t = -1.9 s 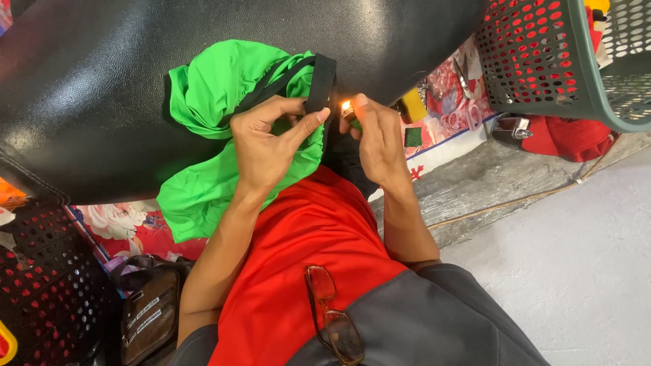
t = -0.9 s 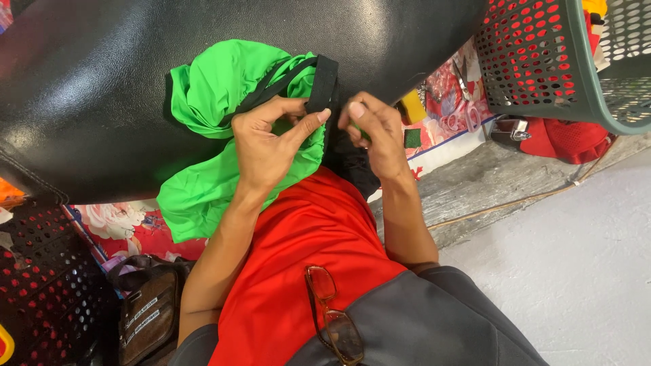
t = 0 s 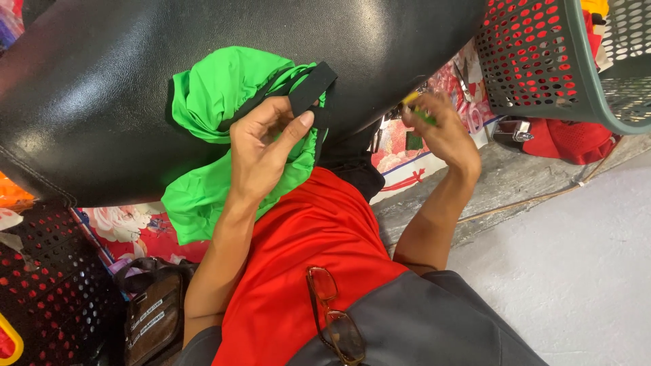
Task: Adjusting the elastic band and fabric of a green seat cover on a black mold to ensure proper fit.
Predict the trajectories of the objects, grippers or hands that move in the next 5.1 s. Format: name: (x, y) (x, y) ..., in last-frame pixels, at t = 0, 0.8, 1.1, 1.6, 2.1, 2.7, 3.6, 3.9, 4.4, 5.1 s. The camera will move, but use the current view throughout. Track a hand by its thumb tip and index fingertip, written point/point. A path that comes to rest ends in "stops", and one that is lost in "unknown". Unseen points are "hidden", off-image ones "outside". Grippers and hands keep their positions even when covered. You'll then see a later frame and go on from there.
green seat cover with black elastic band: (236, 130) (251, 121) (273, 162) (269, 175) (268, 166) (276, 167) (283, 165) stops
green lighter: (425, 118) (413, 150) (410, 159) stops
left hand: (308, 118)/(307, 117) (280, 138)/(280, 121) (287, 201)/(213, 100) (243, 175)/(231, 160) (265, 168)/(251, 157) (281, 166)/(271, 152) (276, 139)/(291, 140) (280, 130)/(282, 137) (275, 137)/(274, 137) (271, 129)/(277, 137)
right hand: (406, 113)/(409, 106) (345, 121)/(365, 76) (293, 139)/(291, 124) (300, 127)/(305, 149) (298, 126)/(289, 121) (301, 135)/(308, 105) (304, 140)/(307, 108) (305, 131)/(312, 102) (304, 128)/(308, 98) (303, 130)/(303, 100)

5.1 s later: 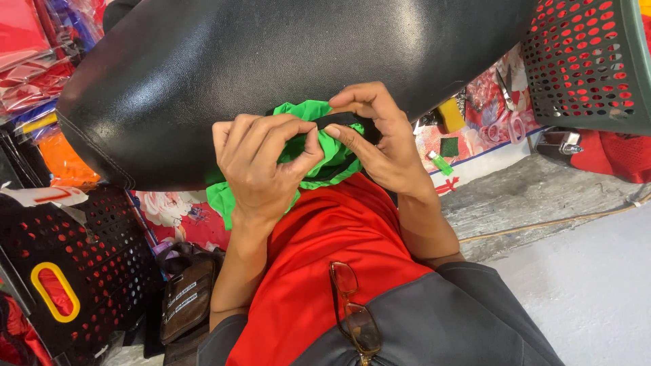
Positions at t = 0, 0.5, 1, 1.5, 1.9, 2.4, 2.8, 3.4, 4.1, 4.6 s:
green seat cover with black elastic band: (317, 158) (315, 153) (318, 156) (317, 154) (316, 154) (313, 153) (318, 149) (312, 155) (299, 154) (298, 154)
black thread snips: hidden hidden hidden hidden hidden (412, 142) (412, 142) (445, 147) (331, 159) (319, 149)
left hand: (305, 122)/(311, 128) (301, 126)/(303, 131) (309, 125)/(313, 127) (307, 119)/(306, 126) (303, 117)/(305, 121) (305, 114)/(303, 115) (302, 114)/(303, 116) (306, 135)/(305, 135) (302, 139)/(302, 143) (306, 138)/(304, 143)
right hand: (335, 124)/(337, 96) (335, 119)/(339, 91) (331, 124)/(334, 94) (331, 119)/(334, 90) (332, 113)/(332, 91) (422, 95)/(417, 93) (424, 145)/(428, 149) (439, 156)/(442, 136) (350, 153)/(344, 135) (339, 148)/(330, 130)

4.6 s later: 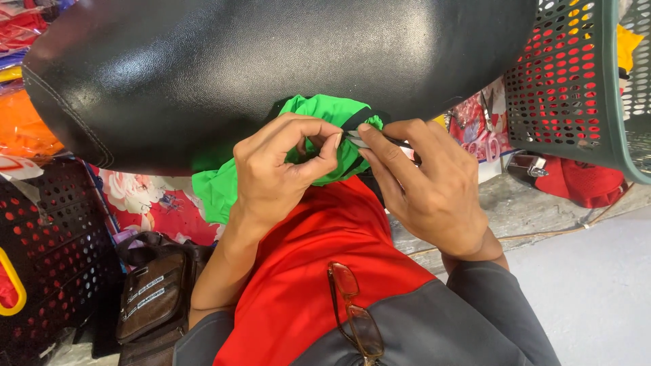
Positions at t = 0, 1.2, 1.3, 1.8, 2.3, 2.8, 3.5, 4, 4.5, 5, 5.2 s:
green seat cover with black elastic band: (320, 147) (320, 151) (321, 153) (322, 155) (322, 156) (313, 155) (313, 155) (343, 145) stops
black thread snips: (374, 143) (376, 149) (376, 150) (375, 150) (376, 151) (395, 144) (434, 149) (423, 154) (418, 151) stops
left hand: (333, 132)/(333, 136) (331, 127)/(330, 131) (329, 125)/(330, 127) (330, 124)/(331, 124) (331, 125)/(332, 125) (296, 120)/(298, 118) (151, 173)/(133, 176) (359, 143)/(359, 117) (358, 142)/(351, 114) stops
right hand: (369, 146)/(364, 126) (365, 148)/(364, 133) (363, 150)/(363, 133) (359, 149)/(361, 132) (358, 150)/(358, 133) (371, 144)/(377, 126) (397, 150)/(405, 132) (386, 149)/(394, 133) (383, 146)/(393, 130) stops

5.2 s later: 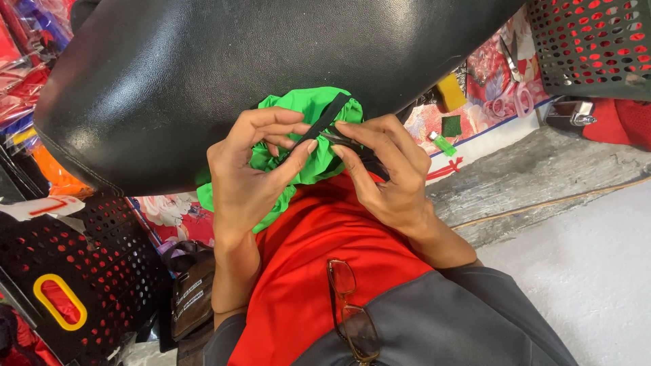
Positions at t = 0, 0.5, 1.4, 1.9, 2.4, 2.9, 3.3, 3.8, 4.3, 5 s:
green seat cover with black elastic band: (299, 147) (299, 147) (298, 148) (305, 154) (304, 155) (302, 155) (298, 155) (286, 161) stops
black thread snips: (357, 149) (353, 144) (355, 138) (368, 128) (369, 140) (355, 140) (346, 127) (328, 116) (314, 116) (313, 118)
left hand: (313, 141)/(295, 120) (313, 139)/(296, 119) (313, 133)/(308, 119) (315, 130)/(316, 118) (312, 127)/(313, 116) (297, 123)/(304, 125) (290, 114)/(297, 114) (279, 120)/(286, 118) (283, 117)/(286, 118) (284, 115)/(289, 116)
right hand: (338, 143)/(342, 124) (335, 138)/(341, 119) (340, 134)/(348, 114) (353, 124)/(358, 104) (327, 140)/(333, 111) (325, 126)/(320, 113) (317, 115)/(313, 101) (324, 122)/(317, 96) (312, 121)/(307, 104) (312, 124)/(307, 107)

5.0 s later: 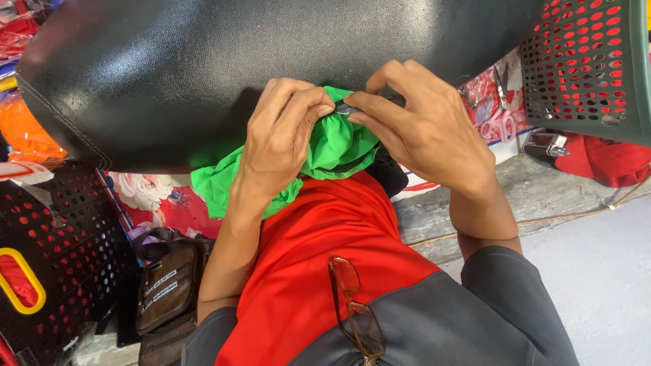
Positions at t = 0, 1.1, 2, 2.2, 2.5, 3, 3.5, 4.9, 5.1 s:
green seat cover with black elastic band: (315, 147) (319, 150) (320, 148) (320, 148) (319, 148) (321, 149) (321, 149) (299, 153) (299, 153)
black thread snips: (353, 108) (378, 120) (366, 116) (360, 114) (357, 112) (356, 115) (356, 116) (474, 105) (500, 109)
left hand: (324, 101)/(328, 103) (334, 115)/(335, 108) (324, 104)/(326, 112) (323, 103)/(325, 111) (325, 102)/(325, 108) (328, 104)/(327, 108) (328, 102)/(327, 105) (128, 152)/(141, 174) (77, 200)/(25, 181)
right hand: (352, 113)/(349, 96) (368, 127)/(366, 104) (360, 122)/(358, 100) (358, 118)/(358, 99) (359, 118)/(359, 101) (356, 120)/(358, 101) (357, 117)/(352, 107) (452, 94)/(459, 78) (480, 97)/(485, 83)

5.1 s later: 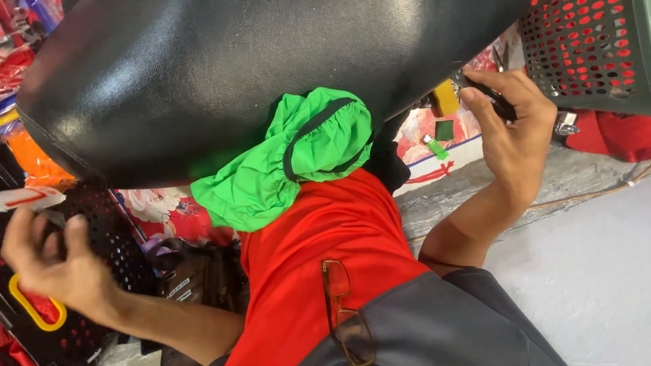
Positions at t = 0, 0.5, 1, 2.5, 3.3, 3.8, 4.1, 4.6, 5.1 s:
green seat cover with black elastic band: (285, 158) (312, 150) (313, 156) (309, 156) (310, 151) (307, 155) stops
black thread snips: (486, 97) (454, 93) (387, 135) (382, 143) (391, 116) (391, 133) (385, 139) stops
left hand: (78, 222)/(25, 209) (331, 135)/(316, 116) (334, 149)/(333, 136) (331, 145)/(328, 140) (308, 129)/(308, 127) (296, 146)/(302, 131) (290, 144)/(298, 134) stops
right hand: (463, 86)/(469, 71) (438, 97)/(447, 76) (345, 145)/(347, 125) (340, 144)/(347, 124) (373, 117)/(378, 90) (346, 135)/(341, 108) (340, 142)/(337, 112) (334, 145)/(334, 134) (334, 142)/(341, 135)

